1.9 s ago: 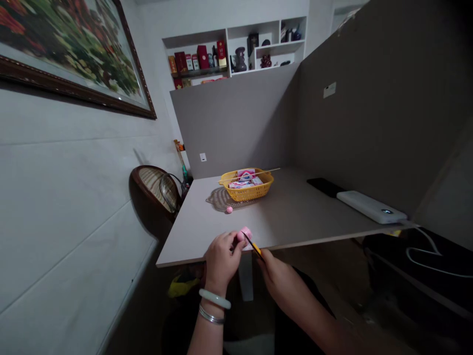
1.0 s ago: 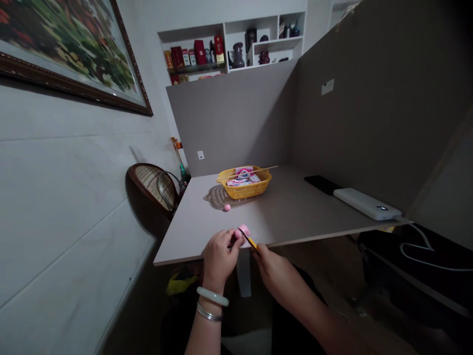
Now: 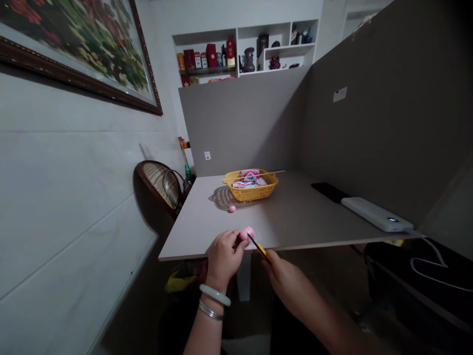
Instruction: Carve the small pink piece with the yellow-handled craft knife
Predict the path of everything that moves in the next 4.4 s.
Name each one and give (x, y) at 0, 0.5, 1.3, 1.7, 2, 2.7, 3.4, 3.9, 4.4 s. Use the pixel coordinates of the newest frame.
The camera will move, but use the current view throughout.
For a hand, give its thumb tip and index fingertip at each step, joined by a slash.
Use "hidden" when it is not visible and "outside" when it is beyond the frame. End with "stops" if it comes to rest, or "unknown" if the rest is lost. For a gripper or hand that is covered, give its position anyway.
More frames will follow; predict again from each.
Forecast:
yellow-handled craft knife: (260, 248) (261, 250) (260, 249) (260, 249) (253, 240) (253, 241) (256, 244) stops

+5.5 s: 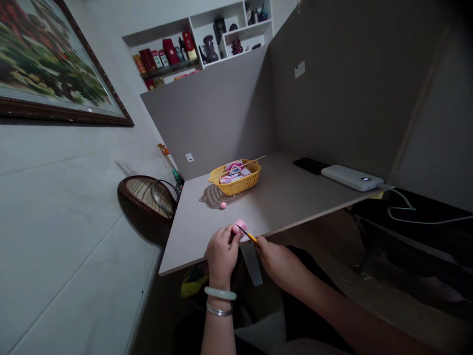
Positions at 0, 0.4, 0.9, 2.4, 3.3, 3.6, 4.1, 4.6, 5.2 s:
small pink carving piece: (239, 227) (239, 227) (240, 228) (222, 239) (242, 243) (232, 231) (237, 230) stops
yellow-handled craft knife: (251, 237) (251, 237) (253, 240) (273, 249) (258, 253) (265, 246) (255, 236) (248, 238) (246, 237)
left hand: (238, 234)/(237, 234) (238, 234)/(237, 234) (238, 234)/(237, 235) (220, 249)/(218, 235) (239, 251)/(239, 240) (232, 238)/(229, 230) (237, 235)/(236, 233) stops
right hand: (257, 248)/(257, 253) (258, 248)/(258, 253) (260, 249)/(259, 254) (275, 265)/(276, 275) (269, 270)/(250, 241) (271, 261)/(254, 246) (262, 247)/(258, 252) (254, 248)/(254, 255) (252, 249)/(252, 256)

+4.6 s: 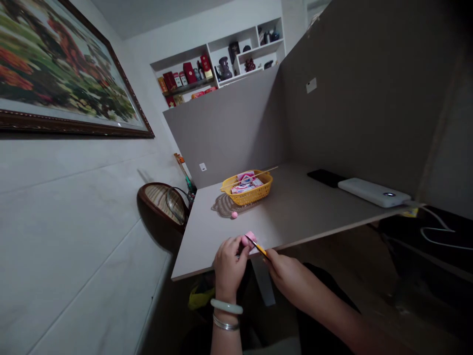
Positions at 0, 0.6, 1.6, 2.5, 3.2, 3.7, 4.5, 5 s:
yellow-handled craft knife: (259, 248) (257, 248) (262, 252) (255, 246) (262, 252) (254, 247) (254, 247) (264, 223)
right hand: (266, 260)/(266, 267) (264, 261)/(263, 268) (268, 264)/(269, 273) (267, 261)/(265, 267) (271, 266)/(271, 272) (268, 262)/(266, 266) (269, 262)/(265, 266) (264, 235)/(260, 238)

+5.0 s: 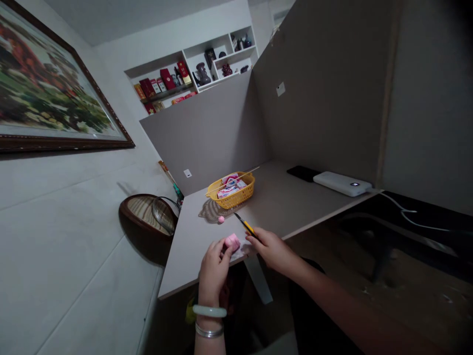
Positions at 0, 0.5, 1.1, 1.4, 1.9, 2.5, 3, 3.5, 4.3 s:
yellow-handled craft knife: (248, 226) (240, 232) (254, 242) (252, 252) (248, 253) (247, 253) (249, 256) stops
left hand: (233, 246)/(233, 244) (233, 249)/(223, 232) (227, 245)/(226, 240) (231, 246)/(228, 239) (231, 249)/(229, 241) stops
right hand: (249, 239)/(245, 242) (240, 243)/(234, 245) (257, 255)/(249, 253) (260, 265)/(253, 265) (257, 268)/(249, 267) (258, 267)/(254, 268) (268, 278)/(248, 261) (263, 275)/(247, 266) (264, 272)/(257, 277)

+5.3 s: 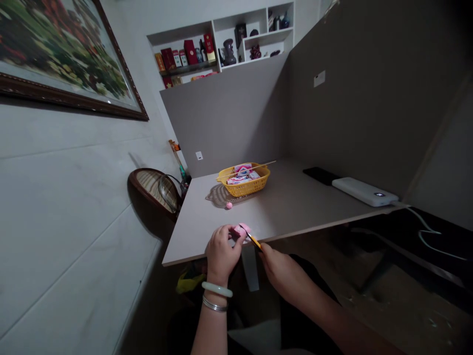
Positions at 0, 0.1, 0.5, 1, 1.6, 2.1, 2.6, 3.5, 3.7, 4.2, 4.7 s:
yellow-handled craft knife: (253, 240) (260, 246) (261, 249) (258, 244) (259, 244) (254, 240) (258, 243) (263, 252) (255, 241) (258, 245) (263, 252)
right hand: (264, 258)/(261, 260) (267, 261)/(264, 266) (269, 263)/(265, 268) (266, 259)/(265, 266) (264, 257)/(263, 263) (264, 256)/(262, 262) (265, 259)/(264, 266) (267, 262)/(267, 270) (263, 257)/(263, 264) (263, 259)/(264, 267) (267, 263)/(267, 272)

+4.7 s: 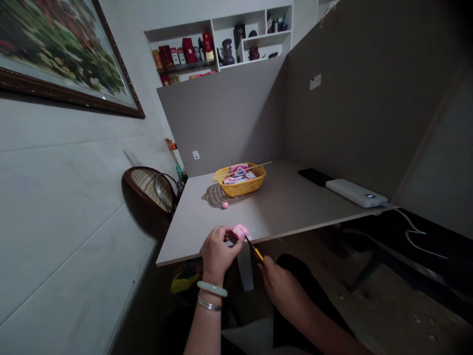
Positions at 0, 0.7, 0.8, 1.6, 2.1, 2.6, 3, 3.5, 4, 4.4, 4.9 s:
yellow-handled craft knife: (257, 251) (251, 244) (255, 250) (254, 246) (257, 250) (256, 248) (256, 249) (254, 246) (250, 243) (249, 242) (253, 245)

